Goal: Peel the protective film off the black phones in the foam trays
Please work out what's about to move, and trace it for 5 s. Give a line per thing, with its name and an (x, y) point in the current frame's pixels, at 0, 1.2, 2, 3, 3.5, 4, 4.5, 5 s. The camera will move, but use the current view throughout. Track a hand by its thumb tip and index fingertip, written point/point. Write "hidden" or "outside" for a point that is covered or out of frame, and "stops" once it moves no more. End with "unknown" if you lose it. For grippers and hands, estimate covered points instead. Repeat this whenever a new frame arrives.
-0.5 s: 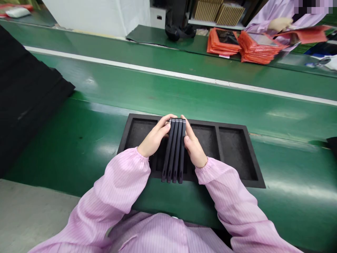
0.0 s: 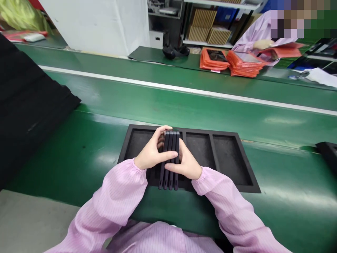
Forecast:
black phone: (164, 160) (167, 176) (179, 169) (141, 146) (139, 149) (140, 150) (137, 154) (137, 154)
black phone: (168, 160) (172, 176) (188, 162) (164, 153) (168, 153) stops
black phone: (173, 160) (177, 177) (192, 164) (181, 148) (202, 156) (197, 157) (195, 158) (193, 156)
black phone: (177, 160) (180, 180) (197, 168) (187, 157) (213, 161) (211, 162) (207, 163) (223, 158)
left hand: (178, 153)/(171, 130) (180, 217)/(162, 162) (203, 230)/(201, 226) (140, 163)/(146, 174) (123, 172)/(145, 176) (132, 171)/(154, 167) (200, 162)/(197, 140) (196, 159)/(194, 136)
right hand: (163, 166)/(169, 133) (161, 185)/(172, 150) (187, 170)/(190, 189) (172, 146)/(175, 141) (203, 146)/(198, 153) (199, 146)/(196, 152) (194, 155)/(191, 150) (215, 148)/(207, 149)

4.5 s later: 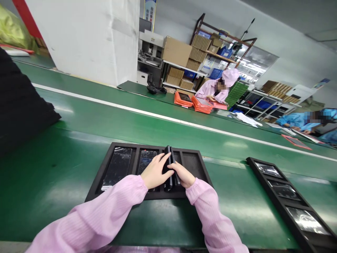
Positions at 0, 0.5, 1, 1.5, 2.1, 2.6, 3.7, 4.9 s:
black foam tray: (154, 173) (154, 173) (154, 173) (154, 173) (154, 173) (154, 173) (161, 177) (238, 200)
black phone: (117, 167) (117, 167) (117, 167) (117, 167) (117, 167) (117, 167) (117, 167) (225, 162)
black phone: (146, 163) (146, 163) (146, 163) (146, 163) (146, 163) (146, 163) (146, 163) (233, 182)
black phone: (168, 169) (167, 168) (166, 168) (162, 167) (161, 167) (161, 167) (174, 173) (241, 213)
black phone: (174, 167) (185, 164) (199, 169) (205, 171) (205, 171) (205, 171) (205, 171) outside
left hand: (171, 171)/(170, 154) (169, 169)/(168, 151) (168, 169)/(163, 152) (165, 168)/(163, 154) (164, 168)/(162, 153) (163, 169)/(164, 155) (166, 170)/(168, 163) (219, 207)/(225, 197)
right hand: (167, 166)/(165, 162) (182, 159)/(177, 161) (198, 169)/(197, 164) (166, 163)/(163, 155) (166, 152)/(164, 152) (166, 152)/(164, 153) (184, 157)/(186, 151) outside

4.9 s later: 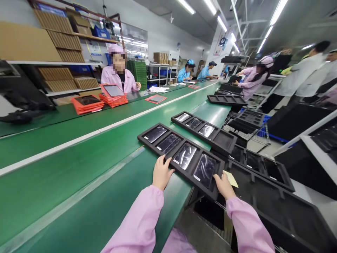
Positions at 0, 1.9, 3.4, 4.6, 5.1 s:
black foam tray: (178, 151) (188, 142) (192, 146) hidden hidden
black phone: (155, 134) (166, 128) (170, 131) hidden hidden
black phone: (168, 143) (179, 136) (184, 139) hidden hidden
black phone: (184, 156) (193, 146) (199, 150) hidden hidden
black phone: (204, 170) (213, 159) (220, 163) hidden hidden
left hand: (171, 169)/(170, 159) (168, 173)/(168, 166) (149, 175)/(148, 166) unknown
right hand: (217, 173)/(222, 170) (218, 158)/(225, 156) (236, 164)/(248, 164) (91, 190)/(88, 180) (76, 204)/(72, 193)

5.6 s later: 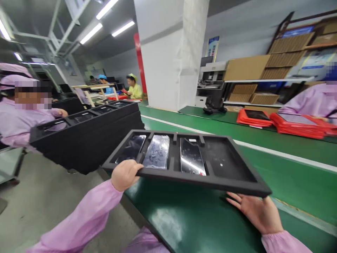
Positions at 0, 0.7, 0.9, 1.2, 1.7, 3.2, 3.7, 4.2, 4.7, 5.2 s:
black foam tray with notched dividers: (182, 159) (195, 180) (194, 182) (193, 177) (199, 180) (197, 197) (193, 188) stops
clear protective film: (192, 156) (201, 180) (201, 181) (202, 177) (210, 160) (181, 187) (180, 183) stops
wrinkled clear protective film: (157, 152) (173, 172) (173, 174) (175, 171) (199, 177) (212, 190) (209, 183) stops
left hand: (139, 167)/(142, 166) (158, 187)/(155, 170) (140, 163)/(137, 158) (145, 168)/(144, 159) outside/(189, 217) (175, 159)/(174, 157) (174, 157)/(173, 154) stops
right hand: (260, 184)/(237, 180) (266, 197)/(250, 188) (266, 197)/(252, 188) (273, 200)/(257, 190) (211, 194)/(224, 186) (187, 171)/(184, 167) (187, 166)/(184, 164) (189, 171)/(190, 167) (189, 170)/(188, 168) (183, 165)/(187, 167)

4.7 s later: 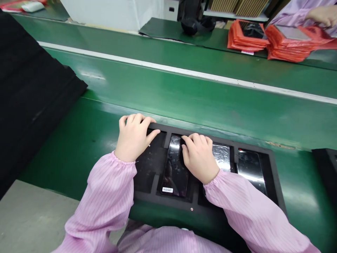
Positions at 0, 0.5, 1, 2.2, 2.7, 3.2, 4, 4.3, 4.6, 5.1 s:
clear protective film: (176, 167) (176, 167) (176, 165) (174, 165) (172, 167) (172, 165) (162, 185) (174, 156) stops
left hand: (158, 130)/(154, 123) (156, 129)/(152, 123) (156, 129)/(152, 124) (158, 142)/(156, 122) (164, 165)/(162, 128) (163, 164)/(163, 129) (161, 165)/(164, 131) (163, 149)/(160, 125) (164, 137)/(159, 125) (204, 147)/(198, 145)
right hand: (185, 143)/(183, 139) (175, 140)/(181, 139) (185, 144)/(180, 148) (179, 151)/(172, 137) (176, 147)/(171, 139) (175, 150)/(173, 135) (151, 216)/(136, 215) (222, 138)/(216, 135) (222, 149)/(218, 148) (224, 152)/(216, 148)

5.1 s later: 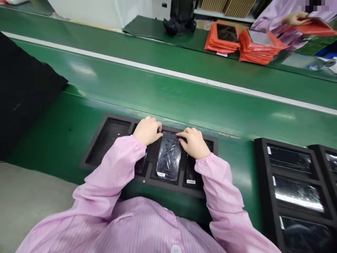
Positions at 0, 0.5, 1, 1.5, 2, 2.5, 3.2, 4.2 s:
wrinkled clear protective film: (169, 157) (170, 154) (170, 155) (167, 169) (160, 179) (163, 173) (166, 163) (167, 152)
left hand: (162, 132)/(159, 131) (168, 140)/(162, 141) (164, 136)/(164, 138) (152, 167)/(152, 170) (141, 180)/(144, 180) (149, 169)/(151, 167) (157, 148)/(158, 150) (163, 152)/(169, 133)
right hand: (181, 138)/(176, 135) (181, 137)/(177, 136) (182, 136)/(179, 134) (177, 183)/(173, 155) (176, 176)/(171, 174) (177, 174)/(173, 173) (179, 165)/(176, 159) (173, 145)/(173, 140)

